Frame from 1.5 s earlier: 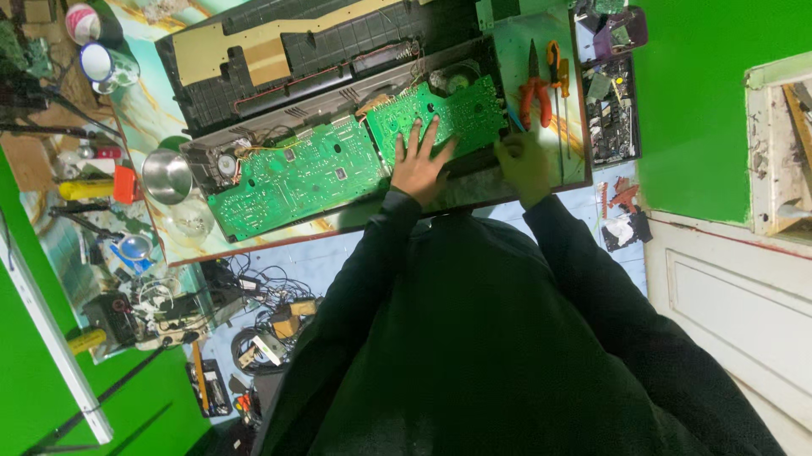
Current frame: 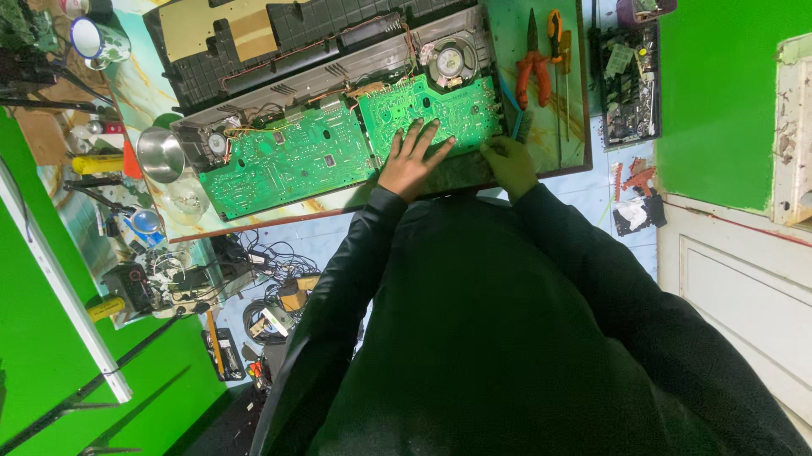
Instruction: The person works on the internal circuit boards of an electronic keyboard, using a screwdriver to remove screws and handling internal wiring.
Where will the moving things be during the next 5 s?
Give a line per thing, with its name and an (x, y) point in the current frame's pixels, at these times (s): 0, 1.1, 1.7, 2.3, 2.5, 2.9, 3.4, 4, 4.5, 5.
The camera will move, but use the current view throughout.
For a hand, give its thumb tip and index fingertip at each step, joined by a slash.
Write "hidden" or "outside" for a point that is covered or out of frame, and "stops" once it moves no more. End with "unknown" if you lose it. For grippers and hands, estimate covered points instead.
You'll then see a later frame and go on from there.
left hand: (423, 160)/(453, 138) (425, 161)/(453, 139) (417, 157)/(454, 137) (426, 163)/(454, 137) (420, 160)/(452, 136) (420, 158)/(442, 137) (395, 141)/(359, 118) (395, 138)/(350, 123) (394, 138)/(363, 132) (396, 140)/(367, 141)
right hand: (482, 147)/(478, 148) (482, 149)/(481, 152) (483, 146)/(480, 145) (486, 143)/(482, 143) (487, 137)/(494, 136) (468, 158)/(468, 130) (468, 156)/(467, 131) stops

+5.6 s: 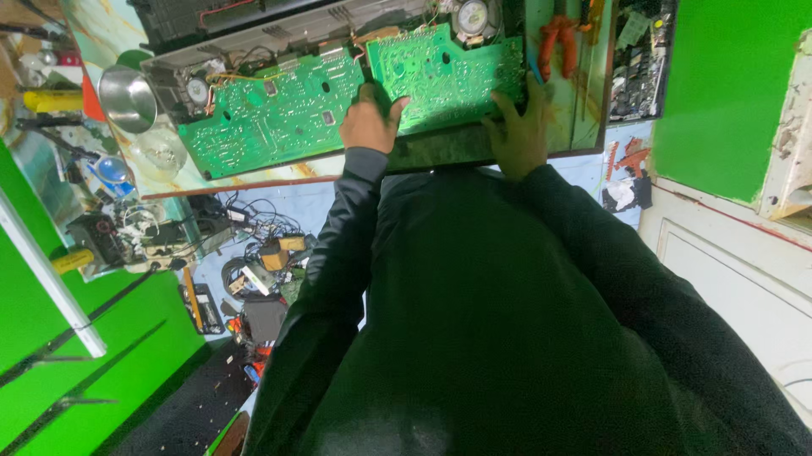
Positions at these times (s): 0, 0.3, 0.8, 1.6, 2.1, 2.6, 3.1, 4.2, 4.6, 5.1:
left hand: (407, 100)/(372, 93) (409, 104)/(373, 97) (410, 107)/(372, 109) (412, 104)/(378, 104) (407, 105)/(398, 74) (424, 112)/(399, 76) (423, 112)/(404, 75) (438, 126)/(418, 82) (441, 129)/(457, 106) (472, 126)/(471, 102)
right hand: (485, 123)/(495, 95) (482, 125)/(494, 95) (482, 129)/(495, 99) (484, 127)/(497, 99) (488, 123)/(495, 95) (489, 119)/(495, 96) (483, 121)/(488, 85) (486, 121)/(495, 91) (490, 118)/(499, 91) (494, 117)/(506, 79)

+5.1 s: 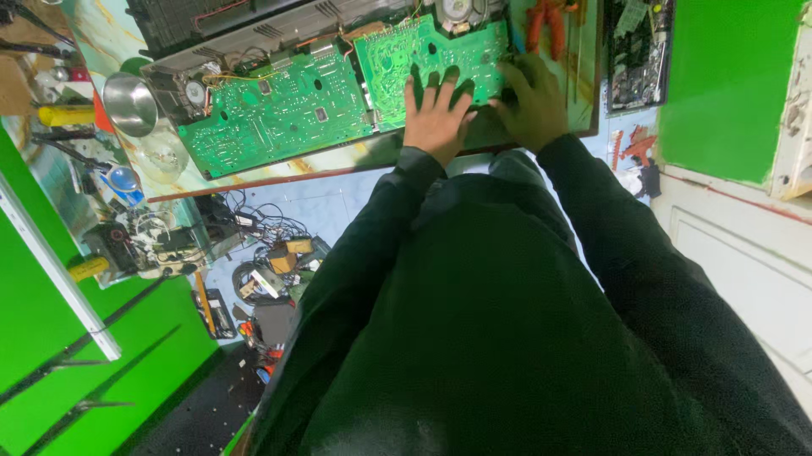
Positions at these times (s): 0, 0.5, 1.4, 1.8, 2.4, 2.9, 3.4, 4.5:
left hand: (471, 115)/(468, 91) (479, 116)/(469, 104) (473, 118)/(485, 91) (460, 123)/(483, 92) (467, 123)/(468, 87) (436, 121)/(433, 95) (427, 114)/(430, 92) (382, 125)/(366, 109)
right hand: (492, 105)/(502, 65) (507, 98)/(504, 64) (513, 101)/(506, 67) (513, 98)/(510, 65) (511, 103)/(510, 66) (498, 109)/(500, 89) (498, 103)/(502, 83) (516, 78)/(514, 65)

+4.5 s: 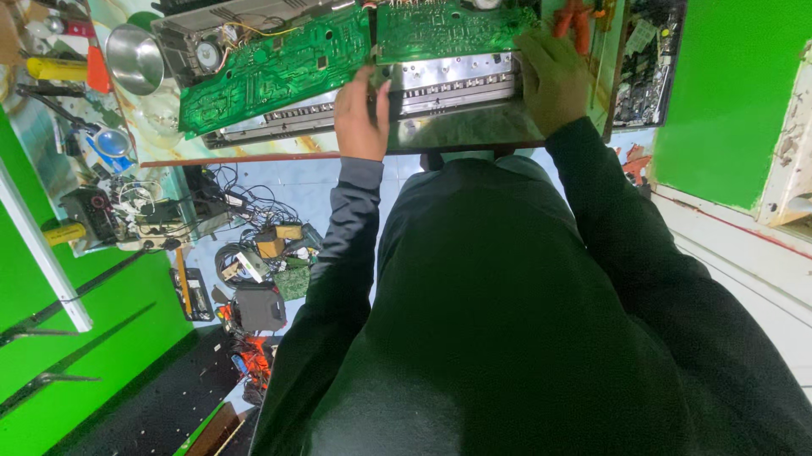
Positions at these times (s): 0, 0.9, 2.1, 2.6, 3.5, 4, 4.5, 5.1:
shorter green circuit board: (454, 30) (445, 14) outside outside (435, 20) (438, 17) (449, 25) (450, 47)
longer green circuit board: (275, 72) (262, 48) (267, 48) (256, 50) (243, 88) (250, 83) (269, 87) (275, 94)
left hand: (383, 87)/(368, 67) (378, 41)/(370, 24) (400, 56)/outside (417, 58)/(399, 6) (389, 99)/(377, 72) (380, 91)/(382, 82) (423, 121)/(406, 89) (362, 125)/(375, 124)
right hand: (521, 52)/(521, 38) (522, 28)/(519, 17) outside (524, 22)/(528, 18) (470, 61)/(465, 29) (483, 47)/(478, 43) (486, 52)/(483, 51) (487, 66)/(481, 64)

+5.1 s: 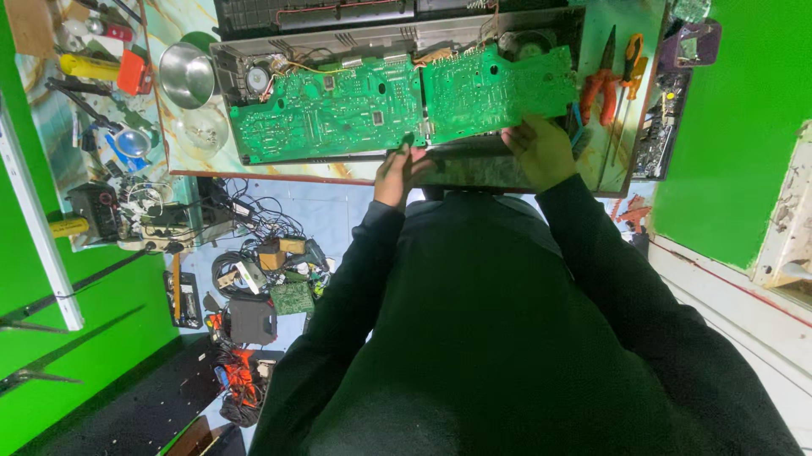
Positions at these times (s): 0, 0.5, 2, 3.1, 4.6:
longer green circuit board: (326, 113) (335, 100) (357, 98) stops
left hand: (402, 150)/(413, 150) (416, 143)/(425, 143) (439, 143)/(436, 150) (440, 142)/(433, 151) (446, 136)/(437, 141)
right hand: (531, 113)/(525, 110) (529, 125)/(529, 116) (554, 137)/(551, 144) (555, 138)/(553, 146) (559, 134)/(558, 140)

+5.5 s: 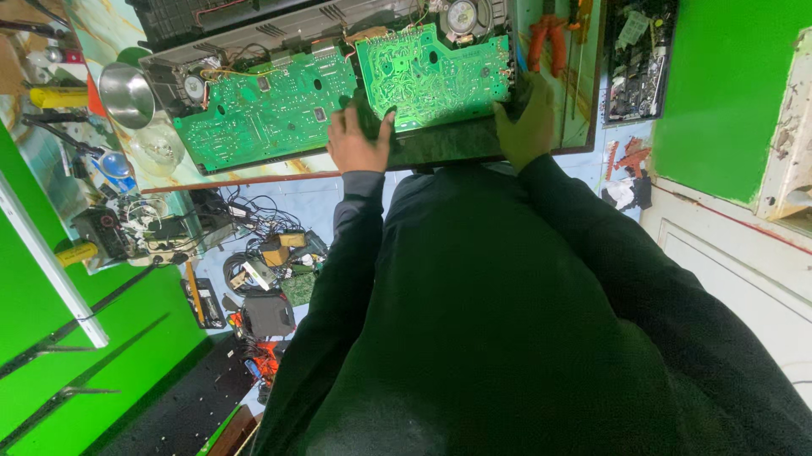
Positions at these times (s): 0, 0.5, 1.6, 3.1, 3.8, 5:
left hand: (392, 116)/(355, 104) (405, 118)/(364, 90) (416, 121)/(398, 84) stops
right hand: (496, 106)/(526, 73) (491, 106)/(520, 60) (491, 106)/(514, 66) (492, 102)/(510, 59) (489, 98)/(497, 65) (487, 111)/(493, 67)

